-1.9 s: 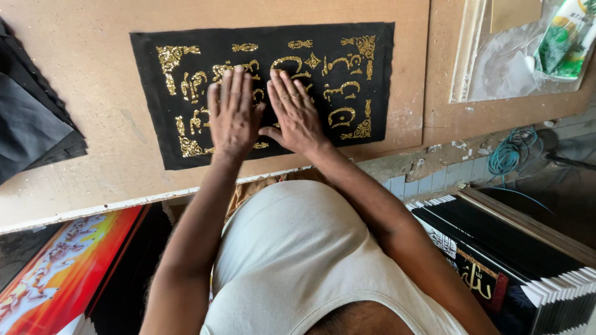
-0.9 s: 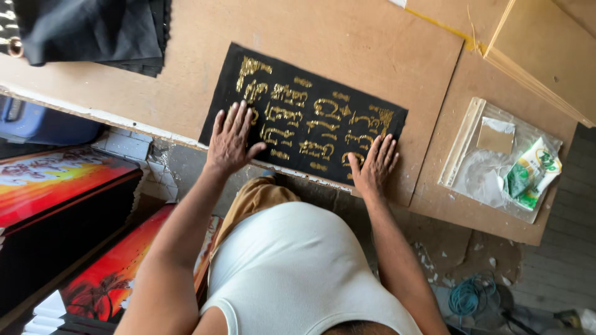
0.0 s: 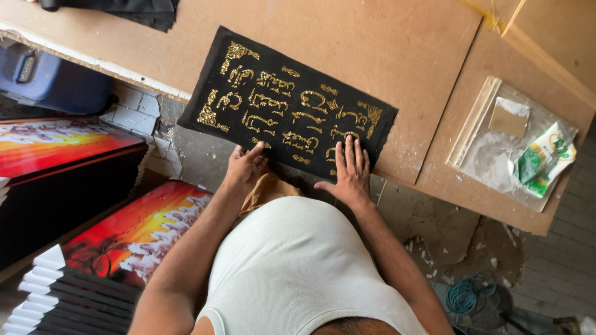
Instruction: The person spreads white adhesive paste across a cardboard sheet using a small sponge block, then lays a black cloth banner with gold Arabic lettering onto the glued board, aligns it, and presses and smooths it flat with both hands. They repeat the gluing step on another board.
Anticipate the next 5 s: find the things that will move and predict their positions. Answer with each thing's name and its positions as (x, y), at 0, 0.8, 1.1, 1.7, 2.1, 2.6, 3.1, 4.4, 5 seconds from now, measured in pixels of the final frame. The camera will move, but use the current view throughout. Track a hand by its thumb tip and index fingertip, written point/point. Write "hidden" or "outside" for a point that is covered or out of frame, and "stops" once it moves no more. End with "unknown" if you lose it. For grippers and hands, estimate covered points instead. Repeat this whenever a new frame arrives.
black gold-lettered cloth mounted on board: (289, 107) outside outside outside outside outside outside hidden hidden
left hand: (262, 143)/(257, 138) (176, 19)/(177, 14) (136, 22)/(124, 15) (145, 42)/(134, 31) (140, 39)/(129, 25) (139, 37)/(127, 23) (140, 36)/(126, 25) (305, 119)/(302, 106) (337, 122)/(331, 108)
right hand: (318, 183)/(341, 143) outside outside outside outside outside outside (475, 182)/(484, 195) (485, 131)/(526, 139)

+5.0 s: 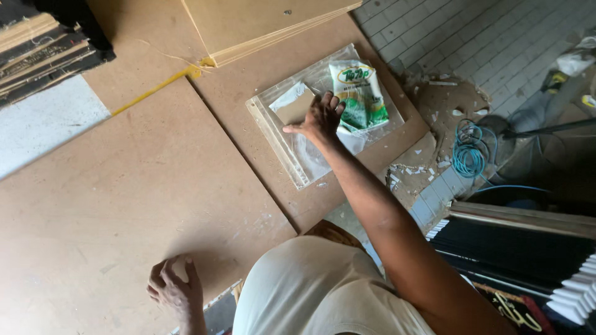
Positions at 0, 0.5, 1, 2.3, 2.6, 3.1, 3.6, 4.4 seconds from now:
small tan glue spreader block: (294, 105) (351, 104) (354, 133) (376, 145) (377, 142) (383, 136) (343, 145) (198, 273)
rectangular brown cardboard sheet: (265, 17) (265, 17) hidden (274, 36) (268, 23) (236, 31) (189, 224) (197, 235)
left hand: (189, 259)/(172, 258) (216, 225)/(198, 225) (353, 114)/(345, 109) (262, 51)/(253, 16) (252, 41)/(255, 39) (161, 49)/(166, 44) (106, 261)/(107, 257) (146, 304)/(120, 290)
right hand: (285, 131)/(315, 99) (359, 109)/(359, 108) (371, 143)/(366, 134) (389, 145)/(380, 140) (389, 144)/(381, 138) (397, 140)/(387, 133) (354, 151)/(346, 142) (219, 284)/(205, 281)

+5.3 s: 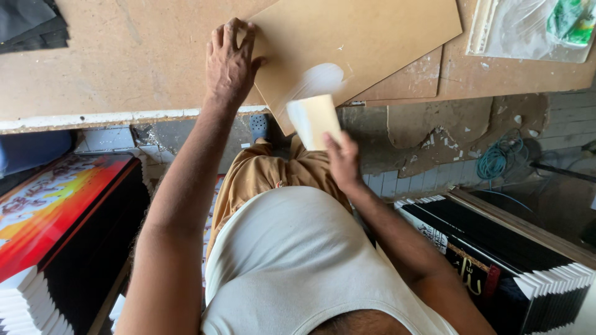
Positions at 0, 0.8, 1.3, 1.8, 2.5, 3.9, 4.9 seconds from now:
small tan glue spreader block: (314, 121) (361, 92) (374, 86) (360, 37) (390, 123) (356, 79) (398, 18)
rectangular brown cardboard sheet: (345, 42) (297, 45) (300, 46) (305, 39) (309, 39) (333, 55) (324, 45)
left hand: (267, 58)/(252, 18) (267, 89)/(250, 54) (271, 90)/(254, 39) (265, 77)/(260, 32) (297, 115)/(299, 96) (254, 97)/(235, 48) (245, 72)/(238, 52)
right hand: (321, 139)/(317, 138) (367, 119)/(371, 108) (377, 114)/(379, 107) (364, 65)/(364, 71) (398, 134)/(395, 127) (360, 105)/(360, 106) (399, 39)/(397, 36)

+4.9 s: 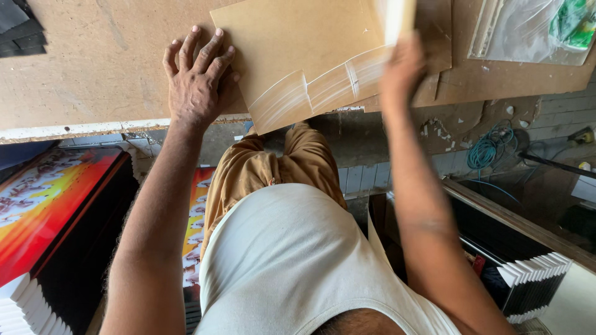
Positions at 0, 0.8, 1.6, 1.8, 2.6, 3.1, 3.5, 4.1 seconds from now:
small tan glue spreader block: (400, 19) (248, 147) (373, 97) (374, 93) (317, 98) (274, 132) (387, 129) (399, 113)
rectangular brown cardboard sheet: (321, 47) (337, 47) (292, 40) (294, 32) (301, 40) (305, 28) (310, 23) (289, 25)
left hand: (237, 75)/(229, 53) (233, 71)/(228, 51) (256, 97)/(249, 108) (266, 97)/(255, 107) (264, 88)/(256, 49) (244, 66)/(259, 47) (298, 133)/(307, 111) (317, 67)/(290, 17)
right hand: (401, 41)/(398, 37) (269, 149)/(267, 143) (382, 113)/(378, 105) (381, 113)/(378, 110) (328, 124)/(328, 121) (299, 140)/(293, 134) (396, 145)/(394, 136) (410, 130)/(401, 123)

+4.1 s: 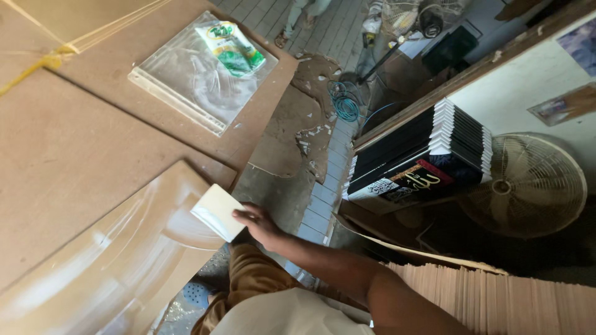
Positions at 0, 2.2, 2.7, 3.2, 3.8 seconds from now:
small tan glue spreader block: (220, 212) (154, 183) (203, 120) (196, 132) (196, 132)
right hand: (234, 214)/(230, 213) (167, 170)/(167, 172) (202, 129)/(198, 151) (230, 102)/(220, 101) (236, 134)/(220, 143)

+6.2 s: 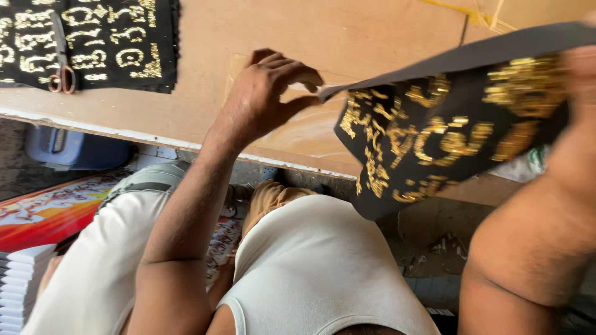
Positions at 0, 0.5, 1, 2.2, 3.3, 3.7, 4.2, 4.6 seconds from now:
black cloth banner with gold lettering: (447, 121) outside (517, 227) (310, 134) (311, 110) (310, 108) (312, 108) (309, 114)
left hand: (327, 108)/(323, 75) (444, 159)/(459, 114) (324, 155)/(323, 147) (218, 80)/(218, 79) (225, 67)/(224, 64) (223, 65)/(221, 66) (219, 68)/(218, 70) (220, 72)/(218, 77)

